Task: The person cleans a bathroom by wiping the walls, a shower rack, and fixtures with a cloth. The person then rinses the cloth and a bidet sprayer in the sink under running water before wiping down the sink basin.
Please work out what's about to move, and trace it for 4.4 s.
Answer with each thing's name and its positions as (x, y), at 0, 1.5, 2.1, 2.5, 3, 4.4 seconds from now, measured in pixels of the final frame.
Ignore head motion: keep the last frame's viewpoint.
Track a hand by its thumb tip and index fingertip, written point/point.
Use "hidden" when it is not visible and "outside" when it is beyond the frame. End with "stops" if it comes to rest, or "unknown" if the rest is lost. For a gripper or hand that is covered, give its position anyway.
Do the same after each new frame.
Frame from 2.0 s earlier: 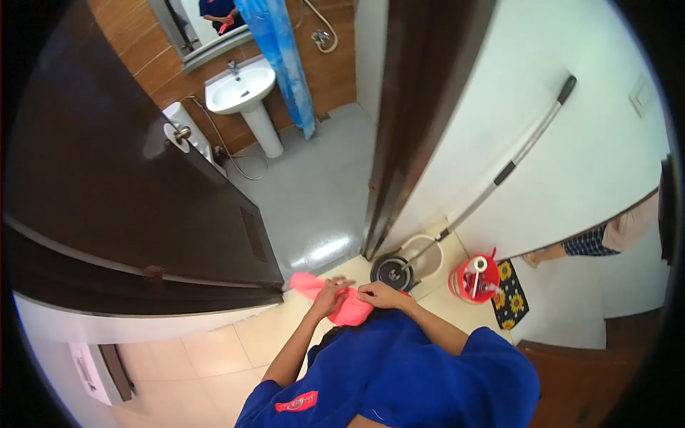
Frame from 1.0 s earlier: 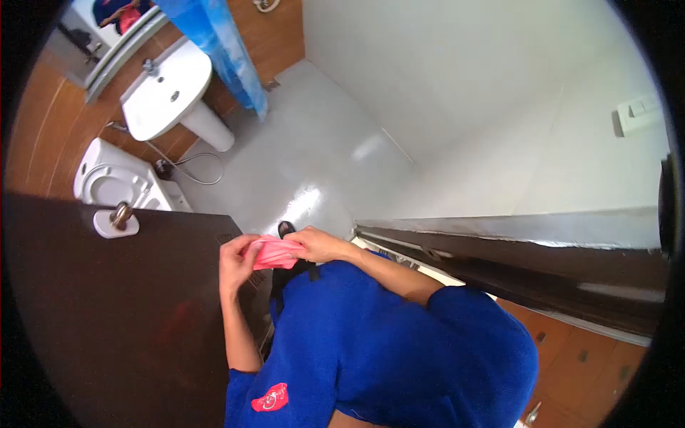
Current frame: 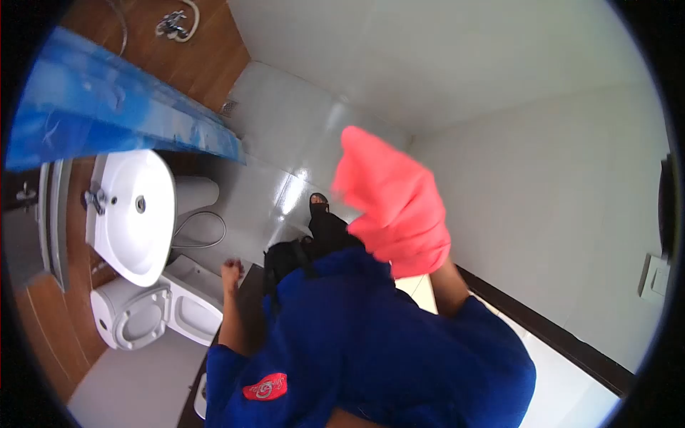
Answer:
pink cleaning cloth: (394, 205) (406, 143) (424, 164) (554, 125) (559, 95) (357, 101)
left hand: (239, 259)/(239, 263) (261, 258)/(262, 263) (260, 189)/(260, 192) (275, 174)/(275, 177) (274, 160)/(275, 161) (279, 128)/(276, 129)
right hand: (380, 204)/(375, 203) (398, 144)/(397, 144) (415, 165)/(416, 164) (559, 154)/(568, 152) (568, 87)/(575, 85) (370, 107)/(372, 104)

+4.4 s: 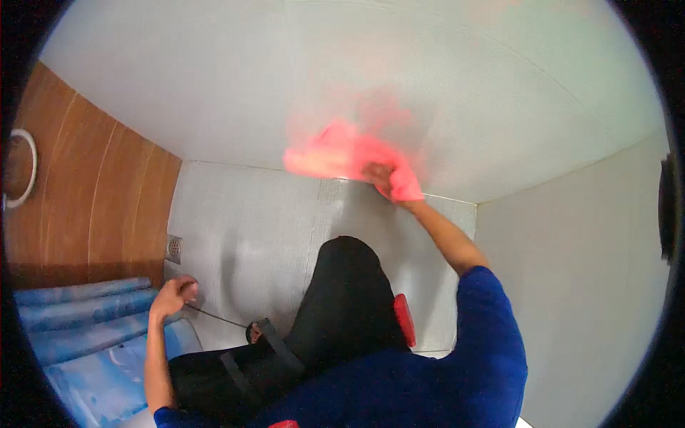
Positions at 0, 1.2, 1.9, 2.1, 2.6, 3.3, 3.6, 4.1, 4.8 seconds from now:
pink cleaning cloth: (351, 157) (281, 168) (166, 140) (259, 190) (68, 50) (187, 173) hidden (40, 226) hidden
left hand: (195, 289)/(195, 290) (187, 329)/(185, 322) (183, 339)/(182, 325) (182, 363)/(184, 351) (164, 326)/(167, 312) (107, 285)/(105, 274) (57, 284)/(49, 275) (113, 374)/(116, 373) unknown
right hand: (384, 160)/(385, 151) (294, 173)/(282, 162) (165, 158)/(160, 134) (239, 200)/(244, 191) unknown

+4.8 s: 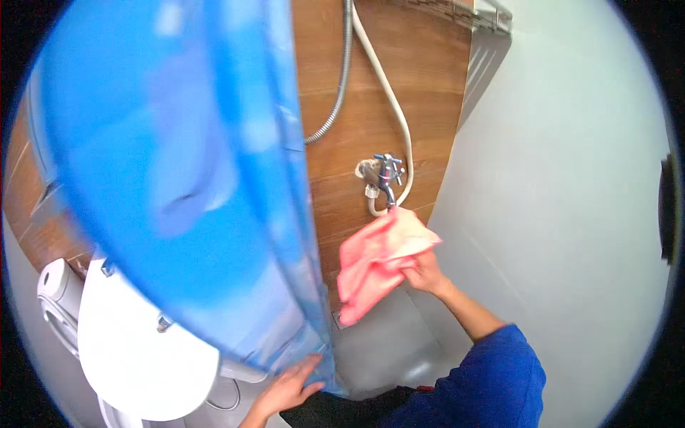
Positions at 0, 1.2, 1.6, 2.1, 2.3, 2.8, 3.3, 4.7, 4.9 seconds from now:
pink cleaning cloth: (380, 257) (452, 3) (525, 40) (453, 19) outside (433, 4) (442, 17) (486, 15) (492, 27)
left hand: (326, 388)/(323, 367) (506, 378)/(481, 373) outside outside outside outside outside outside outside
right hand: (400, 267)/(395, 252) outside/(429, 4) (498, 5)/(489, 3) (435, 10)/(437, 12) outside outside/(432, 2) (458, 17)/(442, 14) (486, 24)/(483, 10) (473, 12)/outside

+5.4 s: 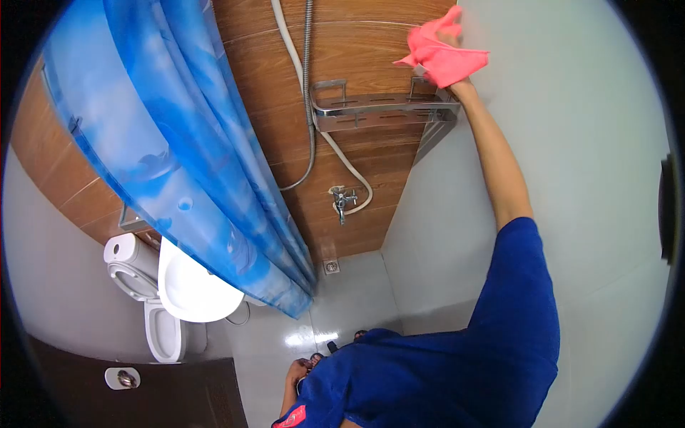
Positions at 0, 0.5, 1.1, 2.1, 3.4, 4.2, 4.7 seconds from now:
pink cleaning cloth: (442, 53) (345, 103) (335, 126) (390, 123) (389, 269) (173, 222) (189, 221)
blue shower curtain: (177, 160) (177, 160) (177, 160) (177, 160) (273, 131) (163, 147) (163, 147)
left hand: (310, 365)/(311, 363) (309, 359)/(309, 359) (312, 359)/(311, 362) (292, 351)/(293, 354) (328, 166)/(295, 144) (217, 368)/(221, 372) (134, 214)/(132, 214)
right hand: (438, 34)/(441, 23) (343, 112)/(343, 109) (337, 109)/(332, 116) (339, 116)/(335, 108) (403, 251)/(383, 246) (173, 224)/(183, 214) (189, 216)/(189, 209)

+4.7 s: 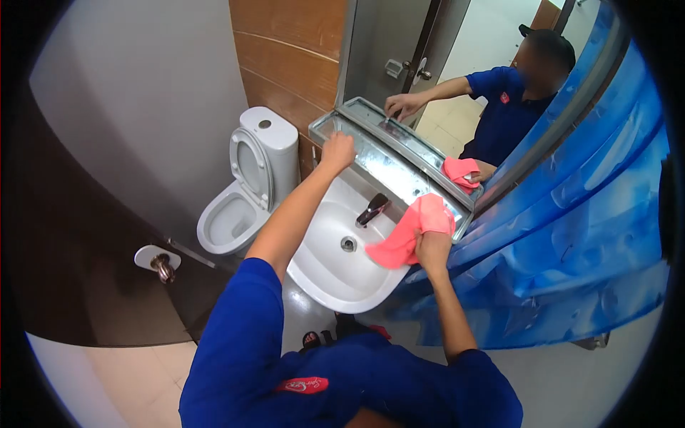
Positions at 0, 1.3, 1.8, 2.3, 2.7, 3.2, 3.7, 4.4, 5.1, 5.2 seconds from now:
pink cleaning cloth: (413, 230) (396, 218) (452, 274) (414, 173) (324, 124) (445, 209) (408, 234) (366, 295) (303, 281) (299, 281)
left hand: (350, 145)/(346, 141) (255, 296)/(251, 301) (250, 337)/(249, 342) (256, 344)/(256, 348) (266, 341)/(266, 345) (271, 356)/(270, 360) (268, 367)/(265, 366) (275, 394)/(271, 394) (219, 416)/(220, 417) (205, 417)/(205, 417)
right hand: (420, 228)/(423, 219) (418, 217)/(416, 208) (467, 248)/(468, 244) (414, 184)/(425, 173) (319, 133)/(327, 116) (447, 226)/(452, 209) (405, 243)/(410, 232) (359, 310)/(364, 293) (290, 280)/(295, 266) (289, 282)/(295, 269)

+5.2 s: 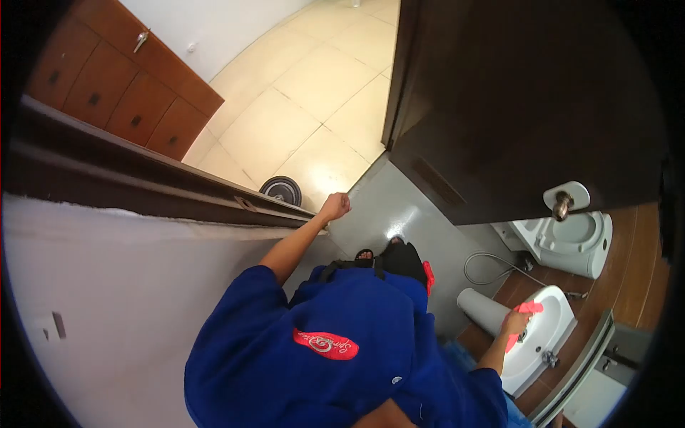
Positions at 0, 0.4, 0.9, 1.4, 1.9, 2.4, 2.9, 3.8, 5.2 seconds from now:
pink cleaning cloth: (521, 318) (523, 310) (452, 212) (464, 257) (464, 349) (545, 315) (532, 344) (534, 344) (514, 360)
left hand: (349, 207)/(347, 206) (353, 165)/(349, 166) (228, 174)/(224, 173) (349, 149)/(347, 146) (406, 247)/(405, 246) (557, 316)/(550, 314) (539, 353)/(537, 344) (553, 328)/(549, 330) (501, 341)/(505, 342)
right hand: (521, 309)/(531, 314) (506, 297)/(512, 297) (429, 207)/(428, 209) (462, 257)/(459, 256) (478, 345)/(482, 341) (560, 358)/(567, 358) (561, 361)/(558, 360) (532, 353)/(532, 353) (526, 363)/(526, 367)

